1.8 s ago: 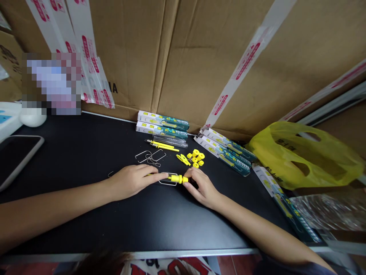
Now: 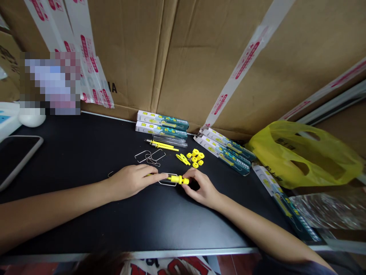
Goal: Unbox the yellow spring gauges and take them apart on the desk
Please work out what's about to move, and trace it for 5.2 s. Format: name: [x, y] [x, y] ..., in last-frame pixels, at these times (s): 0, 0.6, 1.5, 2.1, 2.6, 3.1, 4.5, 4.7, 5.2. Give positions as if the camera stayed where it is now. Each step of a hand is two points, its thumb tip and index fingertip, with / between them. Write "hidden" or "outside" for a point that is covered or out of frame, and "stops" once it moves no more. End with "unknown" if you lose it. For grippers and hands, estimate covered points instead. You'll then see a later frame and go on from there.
small yellow round nut: [186, 181] [187, 199] [200, 173] [206, 161] [202, 161] stops
metal wire handle loop: [168, 180] [168, 181] [168, 180] [168, 181] [167, 181] [167, 182] hidden hidden [175, 176]
yellow cylindrical end cap: [176, 180] [176, 180] [176, 179] [176, 180] [175, 180] [176, 181] [174, 166] stops
left hand: [151, 178]/[167, 175] [150, 178]/[166, 175] [150, 178]/[166, 175] [152, 180]/[167, 175] [154, 181]/[166, 173] [154, 182]/[165, 174] [159, 175]/[170, 164] [160, 173]/[173, 162] [156, 175]/[171, 163]
right hand: [184, 185]/[184, 181] [186, 179]/[184, 179] [210, 156]/[212, 159] [208, 164]/[205, 158] [207, 163]/[207, 155] [180, 188]/[178, 180] [173, 174]/[172, 179] [173, 176]/[173, 179] [173, 179]/[173, 181]

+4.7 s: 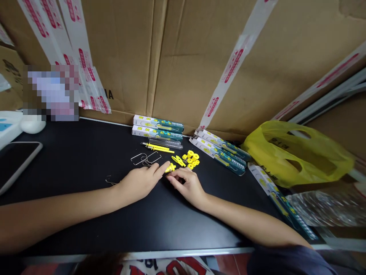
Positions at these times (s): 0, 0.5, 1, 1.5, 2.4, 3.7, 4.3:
yellow gauge rod with spring and hook: hidden [116, 183] [116, 183] [117, 183] [116, 185] [109, 183] [107, 183]
metal wire handle loop: hidden [170, 177] [172, 178] [173, 189] [172, 193] [174, 188] [179, 171]
yellow cylindrical end cap: [170, 168] [170, 169] [169, 168] [170, 179] [169, 183] [165, 176] [165, 182]
left hand: [156, 174]/[168, 163] [152, 176]/[167, 164] [158, 175]/[166, 163] [165, 185]/[163, 177] [163, 188]/[158, 185] [162, 181]/[156, 179] [161, 186]/[155, 184]
right hand: [168, 176]/[168, 180] [168, 180]/[168, 182] [175, 176]/[173, 181] [173, 180]/[169, 178] [170, 183]/[164, 182] [169, 181]/[169, 181] [176, 164]/[174, 165]

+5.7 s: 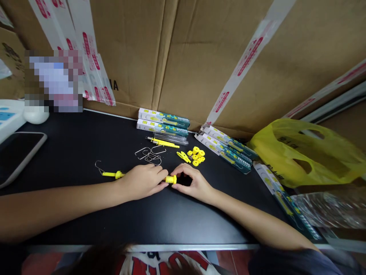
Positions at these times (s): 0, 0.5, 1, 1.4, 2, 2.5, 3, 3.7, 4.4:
yellow gauge rod with spring and hook: [113, 175] [113, 174] [114, 173] [115, 172] [120, 171] [121, 176] [156, 174] [156, 171] [155, 168]
clear plastic gauge tube: hidden [165, 176] [165, 179] [166, 181] [170, 181] [170, 181] [171, 176] [171, 171] [170, 168]
yellow cylindrical end cap: [171, 180] [175, 176] [181, 172] [213, 154] [207, 156] stops
flat yellow spring connector: hidden hidden hidden hidden hidden [166, 181] [179, 177] [181, 172] [181, 168]
left hand: [165, 183]/[161, 180] [164, 181]/[160, 178] [164, 182]/[160, 178] [159, 182]/[160, 178] [166, 182]/[167, 179] [170, 188]/[170, 175] [169, 177]/[168, 169] [167, 174]/[169, 169] [166, 171]/[168, 166]
right hand: [173, 188]/[173, 178] [177, 181]/[176, 173] [184, 167]/[180, 167] [211, 153]/[213, 152] [209, 150]/[212, 151] [174, 188]/[175, 184] [187, 182]/[190, 180] [187, 178]/[186, 169] [191, 171]/[193, 167]

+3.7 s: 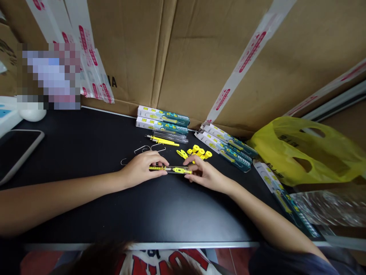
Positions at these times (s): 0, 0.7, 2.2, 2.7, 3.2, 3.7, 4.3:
clear plastic gauge tube: [170, 170] [169, 166] [169, 166] [170, 168] [169, 168] [173, 169] [184, 161]
flat yellow spring connector: [181, 170] [181, 166] [182, 166] [182, 169] [182, 169] [187, 170] [200, 159]
right hand: [186, 177]/[186, 167] [191, 169]/[193, 165] [202, 155]/[203, 154] [198, 157]/[199, 158] [197, 158]/[196, 157] [184, 174]/[183, 169] [195, 159]/[195, 158]

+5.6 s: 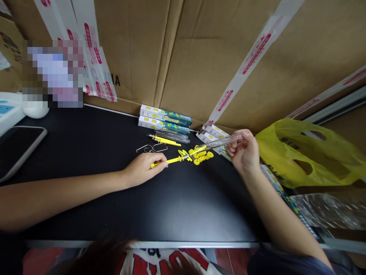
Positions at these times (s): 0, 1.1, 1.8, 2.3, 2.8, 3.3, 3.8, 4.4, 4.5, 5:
yellow gauge rod with spring and hook: [169, 161] [170, 170] [170, 169] [171, 174] hidden hidden hidden hidden hidden hidden
clear plastic gauge tube: [219, 143] [171, 136] [173, 141] stops
flat yellow spring connector: [198, 150] [190, 169] [190, 167] [189, 168] [184, 179] [181, 178] [178, 180] [182, 188] stops
left hand: [167, 164]/[165, 168] [168, 171]/[166, 175] [168, 170]/[165, 174] [168, 173]/[170, 172] [171, 179]/[171, 177] [172, 182]/[170, 180] stops
right hand: [241, 132]/[239, 135] [186, 139]/[185, 137] [195, 159]/[185, 163] [186, 173]/[184, 172] [179, 182]/[177, 178] [180, 182]/[175, 178] [180, 183]/[178, 187] [181, 183]/[184, 198] [181, 183]/[184, 197] [177, 191]/[178, 185]

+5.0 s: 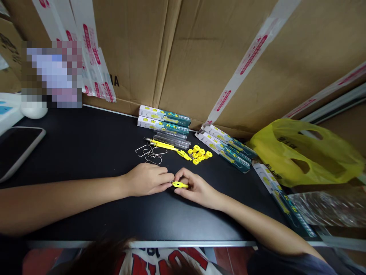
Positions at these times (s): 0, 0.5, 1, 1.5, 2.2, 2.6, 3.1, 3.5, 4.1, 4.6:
yellow gauge rod with spring and hook: hidden hidden hidden hidden hidden hidden [164, 188] [171, 193] [174, 172] [174, 173]
flat yellow spring connector: [180, 185] [179, 184] [180, 182] [180, 180] [189, 161] [190, 160] [187, 161] stops
left hand: [170, 184]/[168, 182] [169, 182]/[164, 183] [168, 181]/[163, 182] [167, 180]/[162, 182] [168, 182]/[165, 181] [168, 182]/[166, 181] [168, 209]/[171, 215] [166, 211]/[169, 219] [168, 174]/[168, 172] [169, 176]/[173, 168]
right hand: [176, 190]/[177, 184] [176, 188]/[178, 184] [178, 185]/[179, 185] [177, 183]/[180, 185] [187, 161]/[190, 163] [189, 159]/[188, 160] [176, 186]/[170, 169] [176, 186]/[169, 178] [183, 174]/[183, 167] [182, 174]/[181, 166]

